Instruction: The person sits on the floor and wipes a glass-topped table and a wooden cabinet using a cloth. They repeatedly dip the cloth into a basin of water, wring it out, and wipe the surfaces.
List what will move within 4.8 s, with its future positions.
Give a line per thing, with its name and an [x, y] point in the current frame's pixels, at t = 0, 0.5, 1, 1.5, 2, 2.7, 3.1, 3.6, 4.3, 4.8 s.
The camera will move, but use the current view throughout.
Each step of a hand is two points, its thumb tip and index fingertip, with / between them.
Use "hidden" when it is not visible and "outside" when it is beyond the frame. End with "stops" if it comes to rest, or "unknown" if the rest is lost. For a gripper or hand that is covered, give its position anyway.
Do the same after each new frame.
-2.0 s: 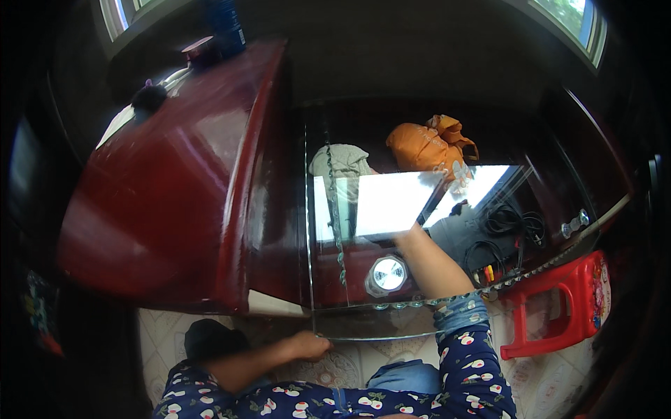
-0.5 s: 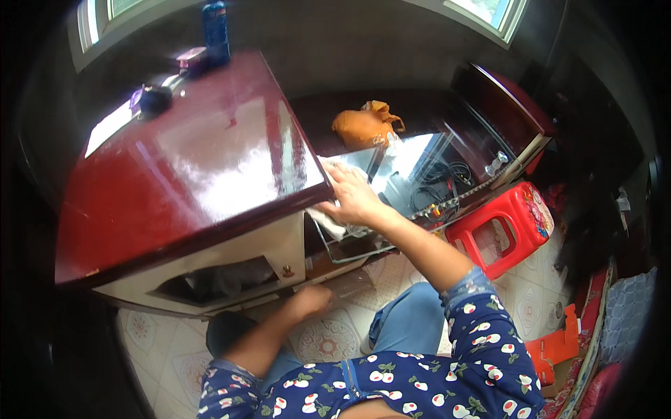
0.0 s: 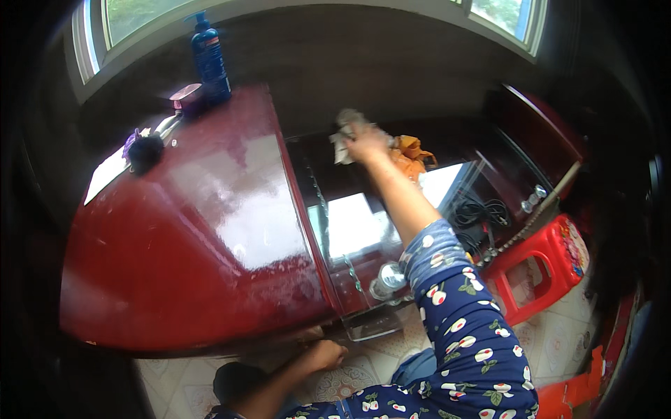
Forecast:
light grey cleaning cloth: [351, 136] [347, 126] [304, 137] [363, 159] [214, 159] [213, 152] [155, 265] [85, 275] [229, 334] [404, 376]
left hand: [341, 360]/[346, 353] [332, 366]/[333, 360] [339, 360]/[338, 357] [341, 358]/[345, 352] [345, 356]/[347, 352] [343, 354]/[348, 349] [332, 354]/[336, 349] [333, 359]/[337, 355] [317, 351]/[322, 348] [323, 378]/[337, 370]
right hand: [344, 139]/[354, 121] [335, 130]/[339, 114] [287, 158]/[274, 151] [379, 141]/[366, 131] [228, 184]/[224, 141] [227, 165]/[224, 142] [189, 295]/[159, 244] [92, 292]/[81, 263] [282, 362]/[235, 363] [421, 346]/[387, 342]

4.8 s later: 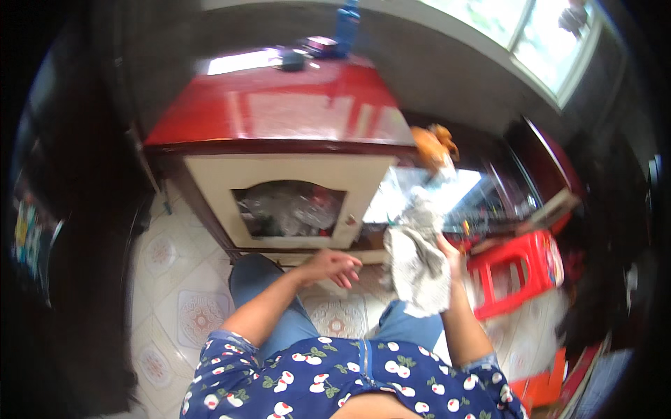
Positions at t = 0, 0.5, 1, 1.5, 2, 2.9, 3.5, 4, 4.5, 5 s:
light grey cleaning cloth: [418, 260] [420, 276] [403, 283] [508, 348] [466, 382] [415, 413] [457, 408] [456, 403] [434, 403] [438, 407]
left hand: [351, 263]/[359, 265] [372, 268]/[382, 270] [379, 295]/[384, 286] [364, 293]/[368, 293] [384, 293]/[386, 294] [457, 328]/[456, 331] [449, 402]/[465, 391] [456, 394]/[457, 390] [440, 389]/[440, 388] [449, 392]/[447, 387]
right hand: [435, 232]/[412, 227] [453, 254]/[424, 244] [429, 263]/[403, 257] [503, 327]/[491, 321] unknown

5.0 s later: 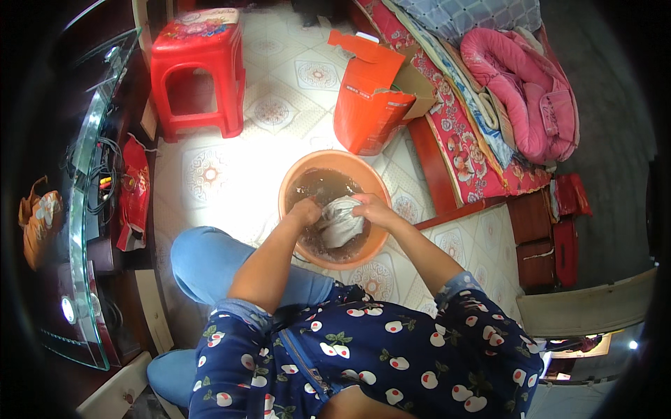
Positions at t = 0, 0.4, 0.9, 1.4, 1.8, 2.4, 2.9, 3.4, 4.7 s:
light grey cleaning cloth: [341, 221] [354, 208] [334, 218] [334, 216] [342, 217] [338, 214] [342, 201] [344, 207] [334, 227]
left hand: [322, 206]/[315, 201] [336, 194]/[340, 199] [359, 233]/[357, 217] [319, 202]/[315, 197] [323, 211]/[319, 210] [328, 234]/[321, 206] [340, 209]/[334, 188] [347, 218]/[340, 205] [327, 230]/[331, 220]
right hand: [353, 211]/[346, 204] [381, 196]/[363, 192] [355, 206]/[340, 199] [343, 197]/[332, 202] [350, 217]/[356, 209] [343, 210]/[342, 200] [355, 201]/[340, 209] [335, 188]/[316, 186] [343, 207]/[319, 223]

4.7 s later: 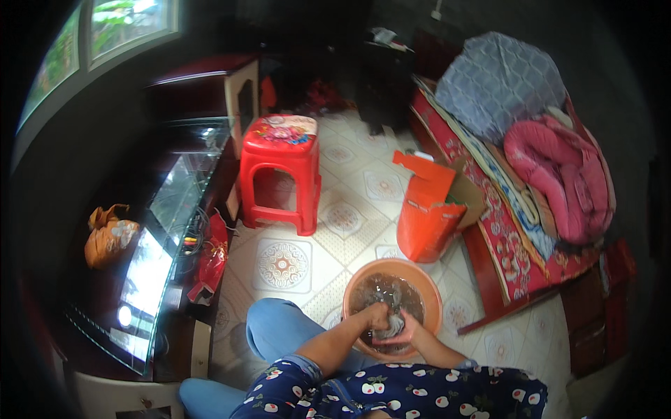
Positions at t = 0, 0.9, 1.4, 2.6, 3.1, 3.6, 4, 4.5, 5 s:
left hand: [383, 327]/[388, 319] [391, 301]/[391, 303] [380, 300]/[374, 302] [404, 302]/[397, 303] [388, 305]/[384, 302] [395, 297]/[389, 289] [406, 297]/[414, 288] [395, 295]/[395, 294] [388, 303]/[386, 300]
right hand: [400, 309]/[377, 320] [408, 307]/[395, 303] [384, 323]/[380, 319] [402, 311]/[384, 322] [375, 323]/[380, 326] [389, 310]/[381, 312] [409, 307]/[387, 314] [383, 318]/[383, 320] [374, 321]/[376, 320]

